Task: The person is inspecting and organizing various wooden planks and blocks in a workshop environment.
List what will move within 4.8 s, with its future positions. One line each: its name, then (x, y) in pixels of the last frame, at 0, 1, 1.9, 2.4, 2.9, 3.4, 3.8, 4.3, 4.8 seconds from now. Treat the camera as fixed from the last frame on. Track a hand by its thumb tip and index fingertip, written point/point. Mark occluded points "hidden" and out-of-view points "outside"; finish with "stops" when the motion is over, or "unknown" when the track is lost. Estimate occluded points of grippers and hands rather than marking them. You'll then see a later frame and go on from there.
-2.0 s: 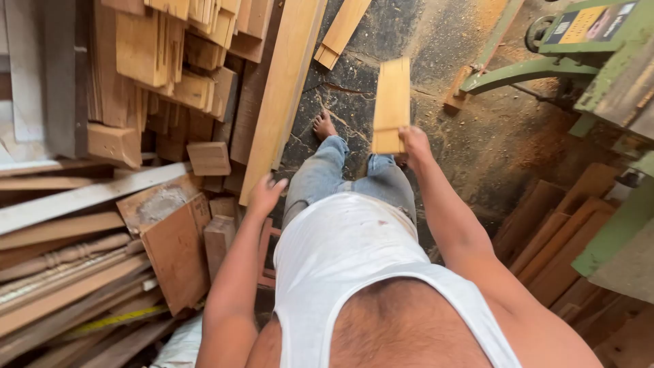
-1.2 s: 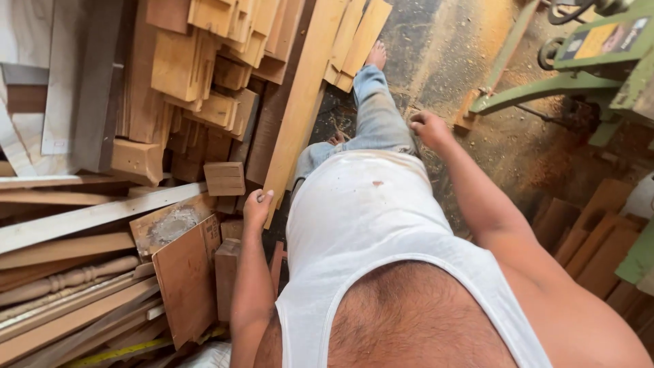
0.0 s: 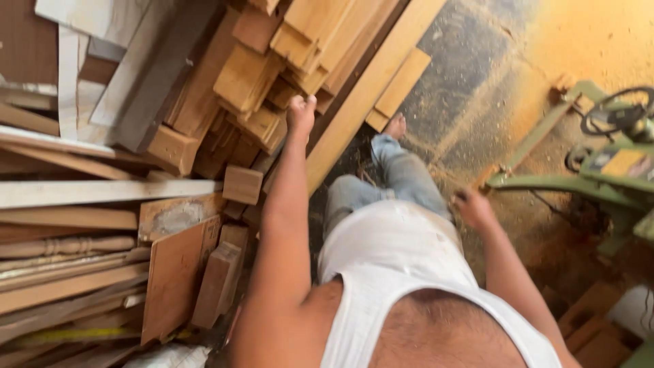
tenoned wooden plank with dark streak: (322, 36) (472, 142) (582, 271) (608, 266) (633, 249) (602, 286) (610, 321) (594, 278) (617, 255)
left hand: (314, 97)/(306, 99) (422, 253)/(424, 250) outside outside outside outside outside outside outside
right hand: (452, 200)/(456, 192) (459, 252)/(470, 228) outside outside outside/(651, 367) outside outside outside outside/(626, 365)

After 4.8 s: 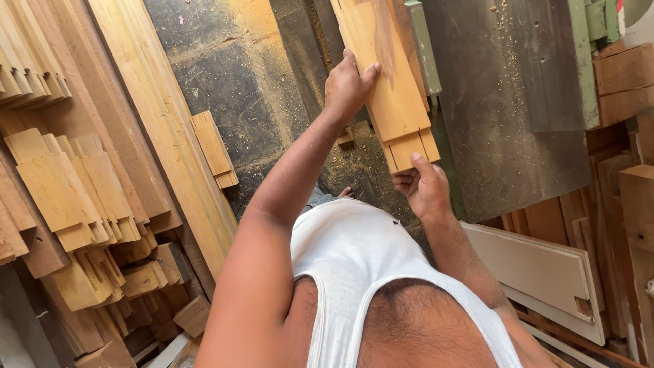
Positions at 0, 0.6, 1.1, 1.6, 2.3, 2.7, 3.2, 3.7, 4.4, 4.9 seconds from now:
tenoned wooden plank with dark streak: (383, 72) (398, 89) (368, 117) (306, 182) (205, 126) stops
pale yellow tenoned wooden plank: (49, 188) (49, 188) (49, 188) (49, 188) (49, 188) (49, 188) outside outside (325, 116) (350, 66)
left hand: (377, 66)/(353, 62) (393, 100)/(370, 82) (315, 173)/(320, 155) (237, 277)/(231, 273) (214, 287)/(212, 288) (142, 218)/(133, 218) (96, 165)/(53, 167) (130, 175)/(137, 148) (334, 111)/(318, 89) (349, 64)/(325, 47)
right hand: (416, 155)/(402, 161) (430, 186)/(419, 182) (407, 239)/(354, 225) (278, 220)/(282, 218) (254, 214)/(254, 210) (263, 159)/(267, 154) (308, 172)/(315, 163) (177, 222)/(169, 179) (377, 167)/(372, 163) (385, 143)/(374, 144)

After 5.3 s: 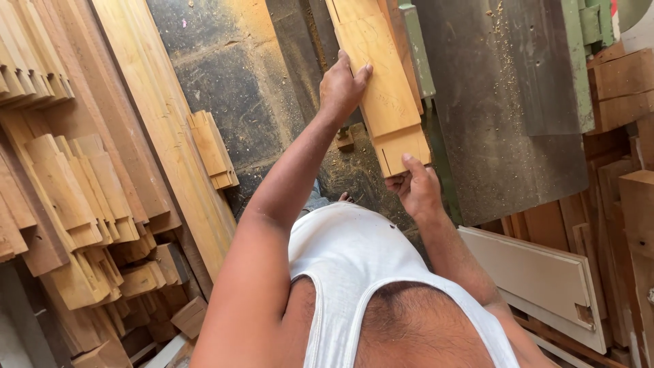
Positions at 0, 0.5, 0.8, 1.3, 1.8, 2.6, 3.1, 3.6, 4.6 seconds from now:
pale yellow tenoned wooden plank: (378, 76) (380, 49) (384, 78) (433, 120) (382, 108) (383, 75) (403, 117) (324, 121) (208, 125)
left hand: (368, 67)/(342, 53) (369, 39)/(349, 34) (377, 78)/(358, 66) (385, 129)/(388, 108) (378, 118)/(350, 95) (373, 65)/(346, 50) (398, 130)/(371, 105) (274, 161)/(294, 151) (200, 276)/(196, 277)
right hand: (407, 156)/(394, 159) (404, 131)/(397, 133) (411, 165)/(405, 166) (488, 247)/(442, 213) (423, 188)/(416, 179) (412, 149)/(402, 152) (431, 217)/(421, 212) (341, 221)/(334, 207) (236, 219)/(239, 213)

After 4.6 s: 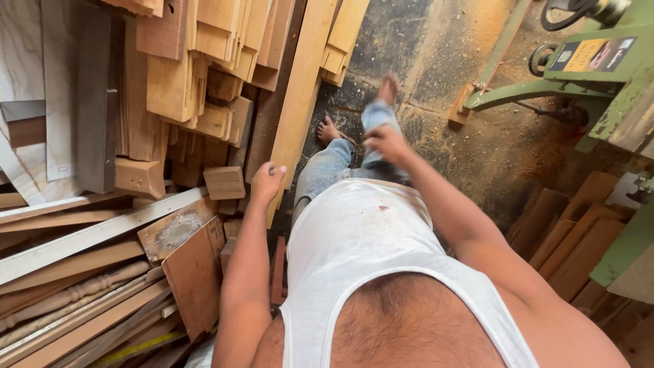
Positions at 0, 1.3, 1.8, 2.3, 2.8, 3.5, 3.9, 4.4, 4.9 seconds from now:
tenoned wooden plank with dark knot: (217, 22) outside (545, 112) (622, 158) outside outside outside outside (646, 127)
left hand: (284, 168)/(273, 163) (269, 23)/(265, 26) (466, 155)/(462, 121) (628, 178)/(624, 137) outside outside outside outside outside
right hand: (366, 143)/(366, 137) (394, 88)/(398, 79) (529, 183)/(529, 146) (581, 246)/(567, 224) (625, 209)/(603, 200) outside/(637, 173) (639, 222)/(616, 211) outside (637, 220)/(621, 209)

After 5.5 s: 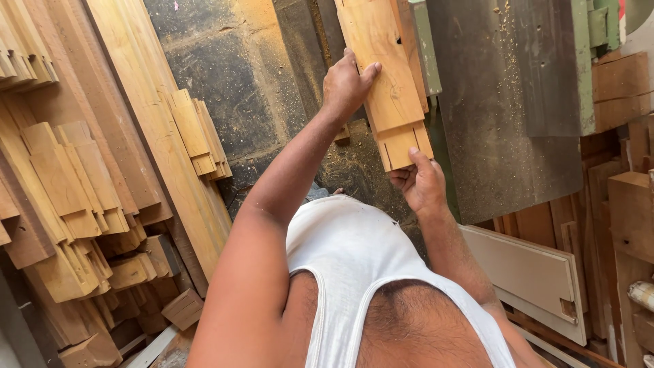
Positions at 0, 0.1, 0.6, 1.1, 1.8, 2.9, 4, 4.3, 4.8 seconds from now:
tenoned wooden plank with dark knot: (382, 70) (383, 63) (397, 101) (323, 108) (208, 140) (183, 113) stops
tenoned wooden plank with pencil marks: (58, 179) (58, 179) (58, 179) (58, 179) (58, 179) (64, 181) (273, 162) (366, 132) (375, 75)
left hand: (377, 64)/(361, 60) (376, 59)/(360, 58) (388, 109)/(367, 94) (264, 144)/(297, 133) (188, 322)/(186, 323) (105, 211)/(114, 219) (247, 161)/(252, 151) (353, 126)/(342, 109) (365, 65)/(352, 57)
right hand: (414, 150)/(401, 151) (413, 143)/(402, 146) (425, 201)/(416, 194) (359, 221)/(361, 207) (215, 233)/(218, 237) (240, 174)/(248, 165) (313, 224)/(311, 201) (394, 190)/(385, 175) (409, 159)/(399, 153)

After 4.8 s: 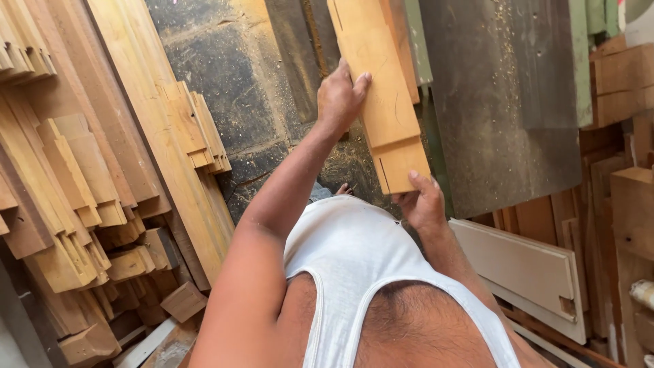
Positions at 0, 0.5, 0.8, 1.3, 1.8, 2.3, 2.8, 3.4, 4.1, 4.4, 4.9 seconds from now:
tenoned wooden plank with pencil marks: (378, 87) (371, 41) (370, 28) (372, 27) (403, 98) (373, 175) (369, 104) (362, 60) (376, 113) (397, 109) (379, 139)
left hand: (366, 75)/(353, 66) (362, 36)/(347, 36) (358, 20)/(344, 22) (362, 15)/(345, 17) (385, 123)/(368, 93) (342, 132)/(332, 110) (367, 90)/(341, 73) (358, 50)/(338, 43) (372, 102)/(350, 86) (381, 122)/(366, 94) (363, 123)/(349, 97)
right hand: (414, 174)/(403, 167) (408, 136)/(397, 135) (404, 120)/(398, 122) (406, 113)/(400, 114) (419, 208)/(426, 192) (407, 222)/(398, 207) (407, 174)/(396, 170) (397, 134)/(390, 135) (414, 186)/(402, 182) (411, 202)/(422, 185) (408, 202)/(402, 193)

